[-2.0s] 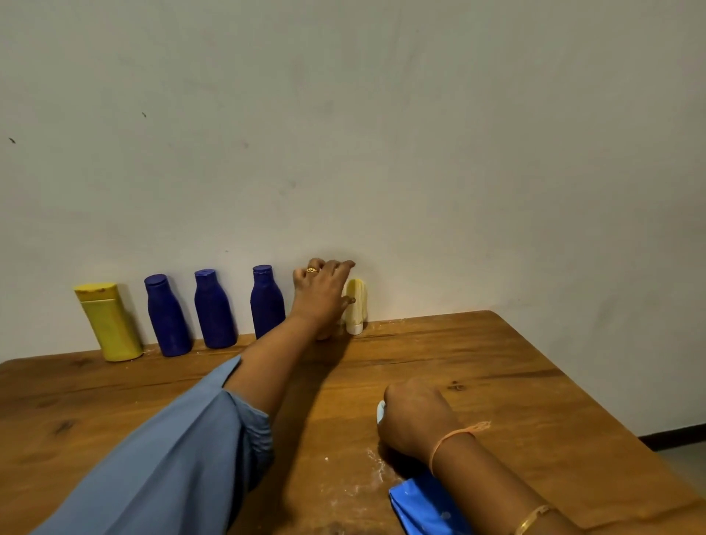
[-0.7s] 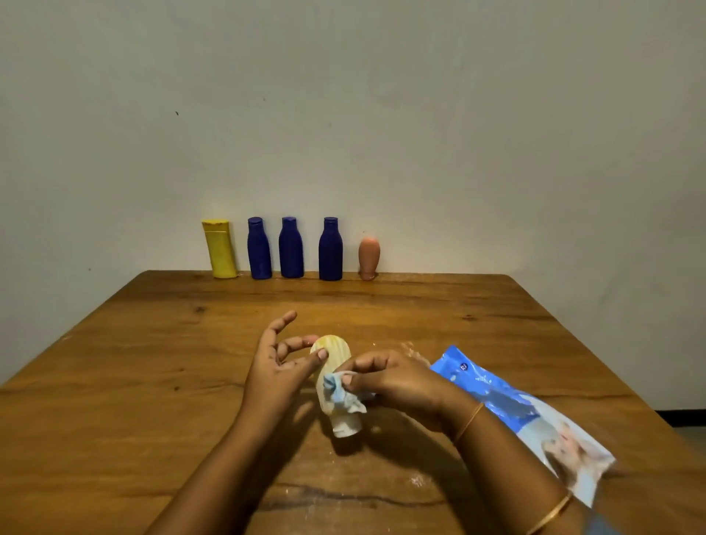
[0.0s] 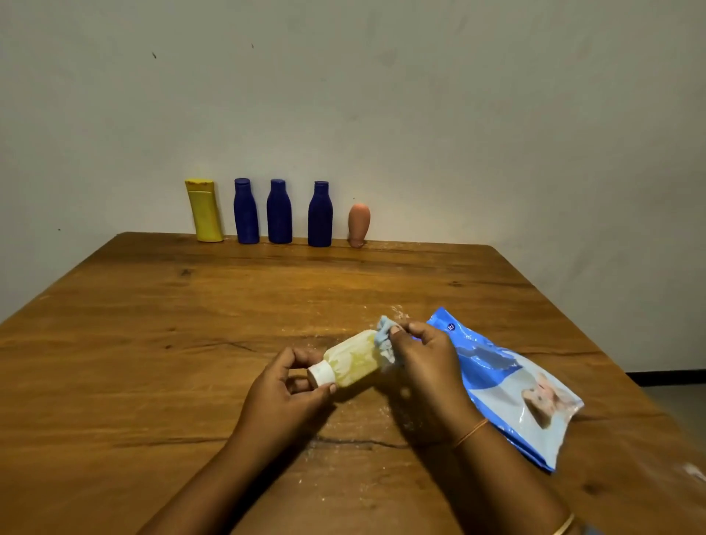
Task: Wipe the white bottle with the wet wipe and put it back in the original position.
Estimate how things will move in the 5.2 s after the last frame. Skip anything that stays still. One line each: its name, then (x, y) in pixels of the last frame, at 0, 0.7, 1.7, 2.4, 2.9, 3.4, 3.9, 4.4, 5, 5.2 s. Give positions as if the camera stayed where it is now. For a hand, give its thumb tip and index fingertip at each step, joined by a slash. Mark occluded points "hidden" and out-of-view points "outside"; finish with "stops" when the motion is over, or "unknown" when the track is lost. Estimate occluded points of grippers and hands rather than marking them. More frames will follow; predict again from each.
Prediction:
small pale yellow bottle with white cap: (351, 360) (337, 384) (357, 371) (342, 377) (341, 377) (342, 374) (341, 372) (346, 372) (349, 374) (339, 377)
crumpled light blue wet wipe: (385, 339) (360, 349) (335, 357) (370, 359) (369, 362) (350, 366) (355, 363) hidden hidden hidden
left hand: (332, 391)/(327, 367) (329, 413)/(323, 385) (322, 399)/(310, 348) (328, 397)/(322, 372) (327, 396)/(321, 371) (327, 394)/(321, 372) (329, 387)/(319, 375) (330, 397)/(321, 373) (334, 409)/(323, 378) (332, 406)/(324, 380)
right hand: (388, 325)/(379, 335) (355, 398)/(339, 361) (319, 393)/(297, 369) (365, 398)/(348, 363) (360, 417)/(350, 374) (357, 425)/(347, 379) (357, 419)/(346, 374) (382, 388)/(369, 359) (386, 381)/(373, 363) (347, 368)/(336, 360)

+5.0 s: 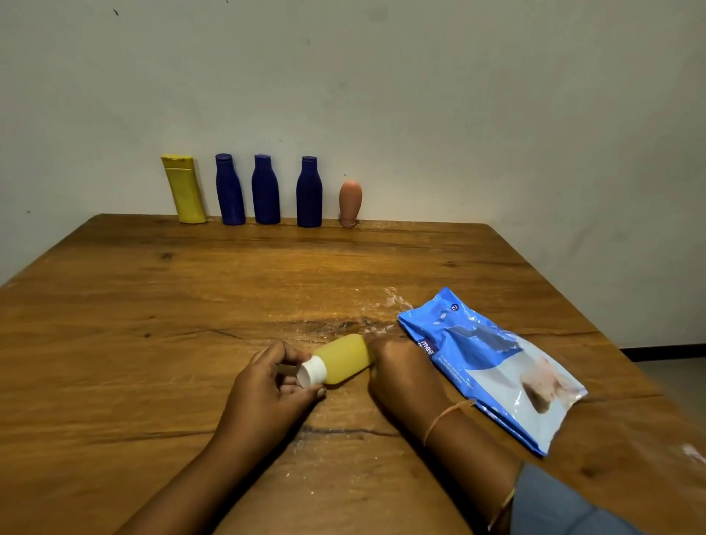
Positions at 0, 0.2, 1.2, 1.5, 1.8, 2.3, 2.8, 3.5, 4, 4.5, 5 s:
small pale yellow bottle with white cap: (339, 361) (329, 363) (311, 356) (310, 353) (324, 354) (322, 355) (329, 355) (330, 353) (353, 351) stops
left hand: (324, 397)/(311, 366) (321, 394)/(313, 368) (308, 372)/(316, 341) (311, 366)/(314, 348) (310, 359)/(312, 358) (310, 357)/(312, 361) (310, 359)/(311, 352) (312, 373)/(310, 342) (311, 369)/(308, 341) (303, 365)/(306, 335) (304, 368)/(309, 341)
right hand: (379, 367)/(365, 348) (337, 355)/(326, 346) (325, 360)/(308, 332) (323, 364)/(311, 334) (352, 343)/(337, 317) (339, 344)/(325, 330) (364, 345)/(347, 330) (362, 339)/(353, 311) (314, 384)/(296, 339) (307, 371)/(292, 323) (301, 375)/(285, 330)

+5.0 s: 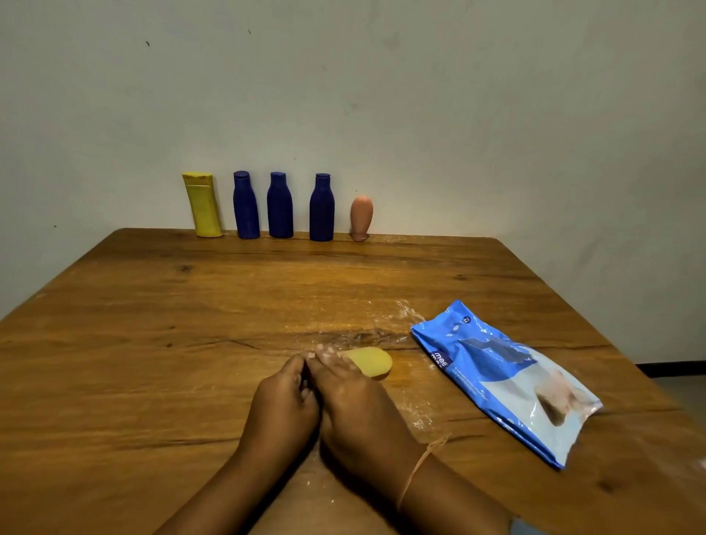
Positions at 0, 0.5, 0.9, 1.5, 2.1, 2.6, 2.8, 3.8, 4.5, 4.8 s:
small pale yellow bottle with white cap: (364, 363) (363, 365) (357, 367) (350, 366) (352, 371) (363, 366) (352, 371) (364, 370) (344, 362) (345, 366)
crumpled light blue wet wipe: hidden hidden (382, 355) (364, 336) (378, 348) (337, 353) (380, 355) (378, 311) (347, 318) (356, 334)
left hand: (321, 378)/(326, 352) (324, 377)/(332, 355) (334, 389)/(344, 355) (332, 369)/(329, 380) (326, 362)/(333, 355) (332, 371)/(334, 358) (335, 390)/(337, 351) (357, 398)/(354, 366) (354, 387)/(357, 357) (348, 383)/(352, 350)
right hand: (320, 384)/(304, 340) (328, 401)/(312, 357) (391, 364)/(373, 344) (379, 361)/(365, 329) (389, 369)/(374, 335) (347, 399)/(333, 359) (391, 370)/(377, 331) (395, 338)/(379, 302) (366, 364)/(348, 311) (370, 343)/(354, 310)

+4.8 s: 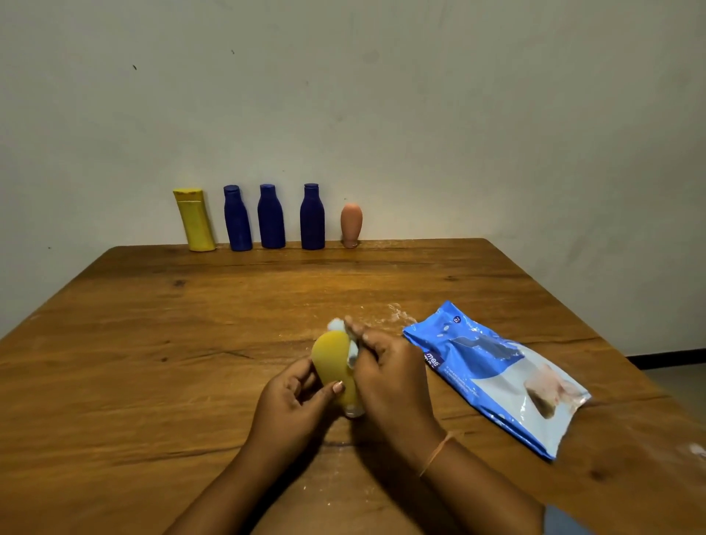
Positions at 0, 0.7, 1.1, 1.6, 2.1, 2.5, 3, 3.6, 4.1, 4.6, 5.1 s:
small pale yellow bottle with white cap: (336, 371) (293, 346) (286, 345) (328, 357) (313, 355) (314, 354) (310, 352) (301, 346) (303, 350) (291, 346) (337, 262)
crumpled light blue wet wipe: (345, 339) (320, 335) (343, 340) (362, 366) (355, 364) (350, 344) (362, 334) (358, 343) (346, 332) (383, 351) (455, 272)
left hand: (340, 387)/(343, 354) (315, 365)/(303, 336) (291, 351)/(280, 330) (328, 377)/(319, 334) (322, 369)/(311, 329) (311, 363)/(302, 323) (336, 376)/(312, 338) (327, 373)/(304, 331) (332, 378)/(312, 340) (304, 355)/(279, 328) (337, 265)/(324, 225)
right hand: (360, 346)/(343, 315) (334, 370)/(320, 323) (358, 365)/(344, 315) (352, 347)/(338, 365) (354, 347)/(336, 356) (359, 330)/(345, 343) (356, 339)/(334, 333) (354, 345)/(329, 340) (357, 325)/(332, 323) (386, 349)/(380, 330) (464, 270)/(450, 261)

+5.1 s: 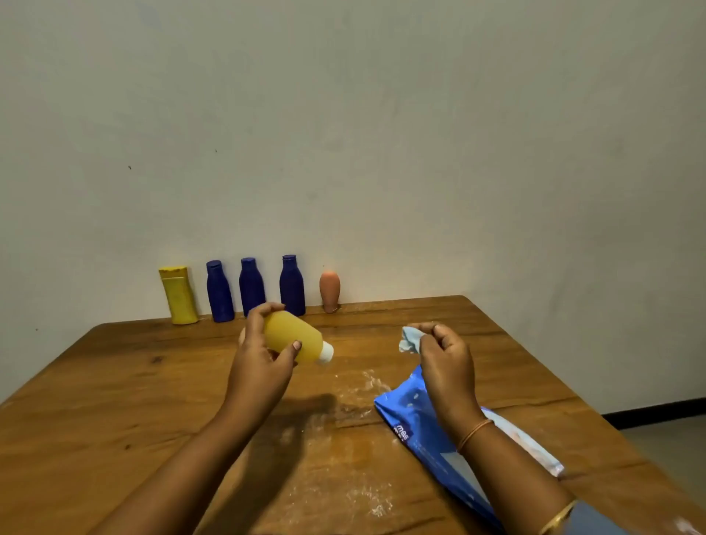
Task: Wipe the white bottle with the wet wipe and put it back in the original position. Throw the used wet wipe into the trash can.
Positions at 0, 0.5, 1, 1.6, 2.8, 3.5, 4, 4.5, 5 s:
small pale yellow bottle with white cap: (297, 338) (351, 298) (363, 290) stops
crumpled light blue wet wipe: (411, 341) (436, 350) (428, 358) (424, 361) (424, 357) (298, 391) (293, 408) (288, 328) (124, 301)
left hand: (298, 340)/(284, 303) (353, 291)/(340, 271) (363, 286)/(364, 265) (361, 279)/(361, 265) (360, 300)/(364, 260) (299, 416)/(275, 374) (300, 436)/(287, 401) (278, 335)/(289, 311) (117, 310)/(107, 280)
right hand: (421, 338)/(405, 331) (432, 349)/(429, 348) (421, 355)/(424, 348) (416, 357)/(419, 349) (417, 358)/(422, 354) (300, 377)/(290, 373) (285, 398)/(285, 395) (298, 315)/(284, 301) (133, 293)/(109, 281)

